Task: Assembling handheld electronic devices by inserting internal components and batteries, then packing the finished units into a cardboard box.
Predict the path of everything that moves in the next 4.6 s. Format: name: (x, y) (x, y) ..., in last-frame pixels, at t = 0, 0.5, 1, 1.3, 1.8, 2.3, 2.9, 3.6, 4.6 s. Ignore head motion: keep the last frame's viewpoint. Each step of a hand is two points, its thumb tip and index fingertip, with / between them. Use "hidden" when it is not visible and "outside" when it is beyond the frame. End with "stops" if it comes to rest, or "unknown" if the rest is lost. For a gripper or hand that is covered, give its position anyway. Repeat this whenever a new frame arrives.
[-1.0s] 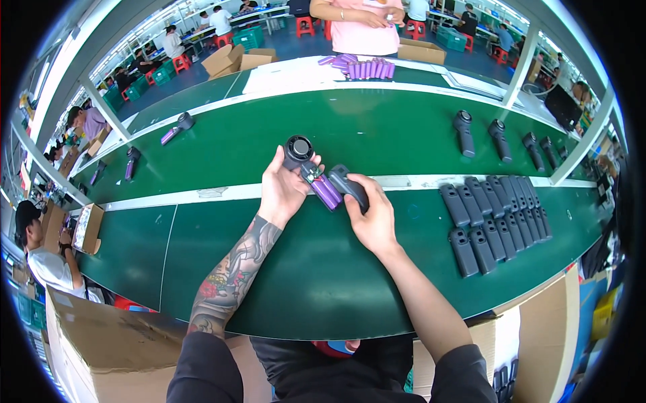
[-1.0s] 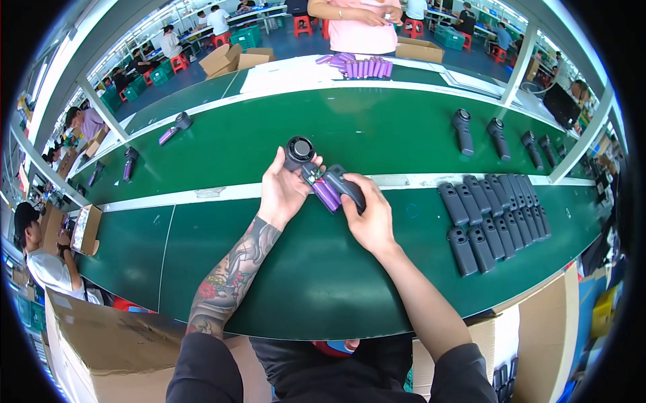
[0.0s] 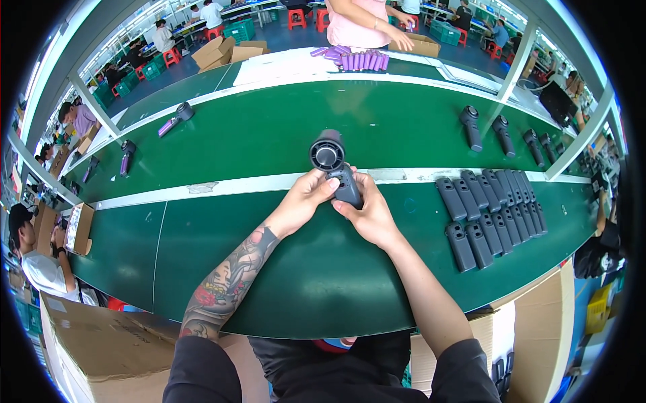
black handheld fan body with purple batteries: (332, 163) (324, 164) (338, 160) (352, 157) (376, 110) stops
black plastic handle cover: (345, 186) (342, 186) (346, 187) (356, 176) (378, 120) stops
stack of black handle covers: hidden hidden hidden hidden hidden (514, 360) (504, 360) (497, 365) (489, 372)
left hand: (336, 184)/(340, 160) (342, 185)/(343, 169) (330, 175)/(336, 173) (321, 170)/(332, 172) (314, 174)/(323, 171) (310, 165)/(318, 166) (288, 156)/(294, 154) unknown
right hand: (338, 206)/(348, 176) (345, 202)/(353, 179) (349, 192)/(345, 182) (368, 185)/(354, 177) (433, 217)/(423, 205) (507, 368)/(506, 362) (502, 364)/(508, 357) (494, 371)/(501, 360) (488, 377)/(496, 367)

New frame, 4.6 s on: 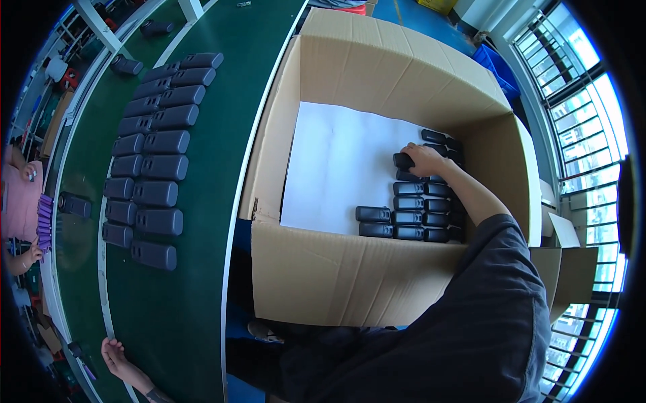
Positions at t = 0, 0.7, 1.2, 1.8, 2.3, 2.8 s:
stack of black handle covers: (408, 160) (404, 167) (401, 182) (399, 195) (398, 189) (197, 174)
right hand: (413, 164)/(406, 149) (412, 174)/(405, 159) (408, 193)/(400, 175) (406, 202)/(396, 185) (404, 195)/(399, 176) (174, 217)/(177, 148)

